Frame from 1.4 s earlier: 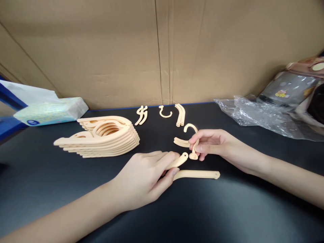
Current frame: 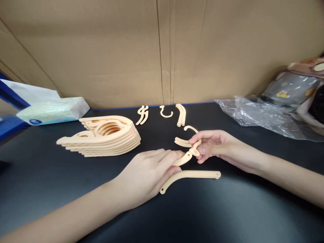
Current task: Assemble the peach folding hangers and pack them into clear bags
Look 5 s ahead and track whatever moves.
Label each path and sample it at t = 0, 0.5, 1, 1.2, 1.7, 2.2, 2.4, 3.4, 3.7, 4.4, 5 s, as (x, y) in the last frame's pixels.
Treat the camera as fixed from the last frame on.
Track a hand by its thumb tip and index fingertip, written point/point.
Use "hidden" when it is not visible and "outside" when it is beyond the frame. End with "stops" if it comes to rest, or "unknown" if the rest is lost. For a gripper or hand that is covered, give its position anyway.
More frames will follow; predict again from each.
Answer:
peach hanger hook: (198, 134) (199, 133) (198, 132) (198, 133) (197, 133) (198, 133) (199, 133) (208, 133) (208, 134) (208, 135) (205, 131)
long peach hanger arm: (178, 163) (178, 163) (178, 163) (178, 163) (178, 164) (178, 164) (178, 164) (181, 164) (182, 165) (183, 167) (179, 162)
left hand: (178, 167)/(181, 163) (178, 167)/(177, 166) (178, 167)/(176, 167) (179, 166)/(177, 166) (180, 166)/(175, 168) (179, 166)/(175, 168) (180, 166)/(175, 169) (182, 170)/(174, 171) (182, 170)/(175, 172) (183, 173)/(178, 172) (179, 166)/(173, 172)
right hand: (196, 150)/(189, 145) (194, 147)/(192, 153) (193, 148)/(191, 155) (193, 148)/(193, 156) (193, 151)/(193, 157) (194, 152)/(194, 159) (193, 151)/(192, 157) (194, 148)/(199, 158) (193, 148)/(202, 159) (193, 150)/(204, 160) (195, 146)/(198, 155)

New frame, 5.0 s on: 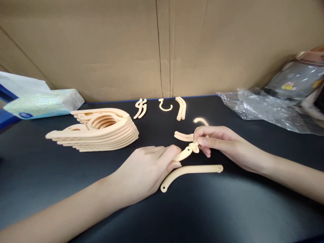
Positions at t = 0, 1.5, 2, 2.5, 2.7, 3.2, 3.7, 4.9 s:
peach hanger hook: (207, 124) (208, 127) (207, 129) (206, 130) (206, 129) (192, 130) (175, 127) (181, 134)
long peach hanger arm: (178, 157) (181, 160) (182, 161) (181, 161) (179, 160) (170, 175) (148, 176) (146, 183)
long peach hanger arm: (191, 169) (191, 169) (191, 169) (191, 169) (191, 169) (197, 175) (184, 183) (190, 163)
left hand: (179, 161)/(172, 167) (180, 166)/(172, 166) (179, 168)/(170, 172) (180, 167)/(171, 171) (178, 165)/(173, 169) (187, 158)/(180, 169) (176, 148)/(179, 151) (181, 152)/(188, 160)
right hand: (196, 140)/(198, 150) (193, 145)/(204, 153) (193, 149)/(201, 156) (191, 150)/(200, 158) (191, 147)/(198, 157) (193, 156)/(183, 139) (190, 185)/(188, 181) (194, 168)/(191, 163)

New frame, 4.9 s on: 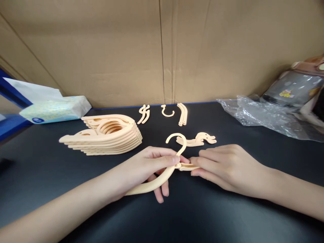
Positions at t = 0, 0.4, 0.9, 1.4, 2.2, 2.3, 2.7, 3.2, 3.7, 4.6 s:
peach hanger hook: (183, 139) (186, 143) (183, 143) (184, 143) (188, 141) (189, 141) (190, 144) (192, 144) (192, 145) (197, 151)
long peach hanger arm: (151, 186) (153, 189) (154, 191) (155, 192) (162, 187) (162, 187) (163, 188) (163, 188) (165, 189) (130, 179)
long peach hanger arm: (192, 167) (192, 172) (192, 174) (194, 178) (199, 179) (199, 179) (200, 180) (202, 180) (202, 179) (206, 165)
left hand: (184, 157)/(190, 165) (187, 165)/(190, 173) (188, 168)/(187, 175) (189, 169)/(187, 175) (189, 162)/(184, 190) (189, 162)/(186, 188) (189, 164)/(186, 190) (191, 163)/(181, 191) (190, 165)/(177, 195) (194, 180)/(178, 190)
right hand: (196, 172)/(193, 167) (195, 174)/(197, 171) (195, 175)/(193, 168) (197, 180)/(200, 178) (196, 180)/(208, 181) (196, 181)/(208, 182) (196, 183)/(206, 181) (197, 185)/(210, 186) (197, 183)/(210, 185) (197, 183)/(205, 163)

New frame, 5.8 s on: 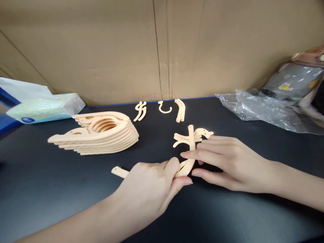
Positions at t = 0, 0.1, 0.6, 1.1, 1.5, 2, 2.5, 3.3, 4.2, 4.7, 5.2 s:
peach hanger hook: (187, 142) (188, 143) (194, 139) (191, 142) (190, 151) (194, 154) (194, 153) (195, 152) (196, 151) (195, 148) (195, 146)
long peach hanger arm: (125, 174) (125, 174) (180, 178) (185, 167) (192, 165) (201, 170) (200, 169) (201, 167) (200, 168) (193, 168) (187, 165)
long peach hanger arm: (192, 147) (193, 148) (200, 136) (195, 138) (197, 146) (200, 147) (200, 146) (201, 146) (196, 147) (192, 148) (195, 141)
notched peach hanger end piece: (196, 133) (196, 133) (196, 133) (196, 133) (196, 133) (196, 133) (196, 133) (191, 137) (181, 163) (184, 163) (171, 160)
left hand: (190, 175)/(173, 182) (189, 176)/(173, 183) (186, 182)/(168, 179) (178, 165)/(173, 158) (173, 160)/(175, 158) (180, 171)/(181, 170) (181, 170)/(178, 171) (177, 167)/(175, 168) (176, 165)/(174, 168) (177, 165)/(177, 167) (178, 164)/(165, 174)
right hand: (196, 170)/(184, 157) (196, 173)/(186, 161) (202, 147)/(208, 153) (209, 149)/(206, 152) (208, 147)/(198, 148) (204, 147)/(201, 147) (213, 138)/(218, 137) (213, 139)/(216, 141) (201, 158)/(206, 160) (195, 162)/(195, 165) (193, 168)/(193, 168)

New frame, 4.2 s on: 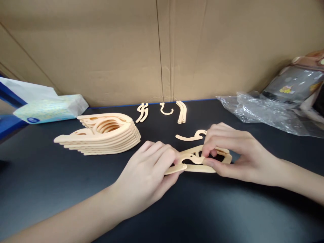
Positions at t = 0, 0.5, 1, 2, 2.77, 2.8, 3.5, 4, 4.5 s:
peach hanger hook: (198, 153) (197, 150) (197, 147) (198, 149) (193, 143) (193, 143) (183, 161) (173, 159) (185, 150)
long peach hanger arm: (202, 169) (195, 169) (188, 166) (188, 168) (187, 175) (187, 175) (184, 188) (189, 181) (192, 184)
long peach hanger arm: (198, 148) (194, 150) (197, 142) (198, 143) (189, 137) (189, 137) (183, 144) (169, 141) (183, 143)
notched peach hanger end piece: (183, 164) (186, 164) (174, 161) (173, 161) (160, 162) (160, 163) (160, 172) (154, 160) (159, 159)
left hand: (178, 166)/(176, 169) (179, 166)/(179, 168) (180, 165)/(167, 175) (177, 163)/(166, 174) (172, 156)/(158, 165) (172, 157)/(157, 166) (180, 166)/(170, 166) (173, 154)/(159, 162) (183, 156)/(172, 160)
right hand: (204, 159)/(209, 161) (198, 163)/(197, 166) (195, 169)/(195, 169) (199, 173)/(192, 168) (198, 174)/(191, 171) (198, 173)/(191, 171) (191, 186)/(186, 185) (194, 189)/(188, 187) (196, 182)/(190, 181)

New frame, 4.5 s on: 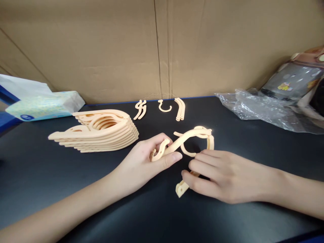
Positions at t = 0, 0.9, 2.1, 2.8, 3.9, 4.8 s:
peach hanger hook: (183, 146) (196, 132) (197, 133) (196, 133) (194, 136) (194, 138)
long peach hanger arm: (189, 180) (189, 156) (190, 155) (189, 160) (190, 165) (191, 166)
long peach hanger arm: (181, 140) (201, 123) (201, 126) (201, 125) (198, 131) (198, 132)
notched peach hanger end piece: (156, 156) (163, 165) (170, 150) (172, 160) (174, 167) (175, 168)
left hand: (180, 152)/(170, 157) (169, 160)/(164, 164) (173, 152)/(167, 160) (172, 164)/(169, 170) (181, 168)/(163, 171) (182, 171)/(163, 172)
right hand: (194, 177)/(188, 177) (193, 159)/(189, 154) (192, 159)/(189, 155) (191, 164)/(188, 157) (192, 169)/(191, 165) (193, 170)/(192, 166)

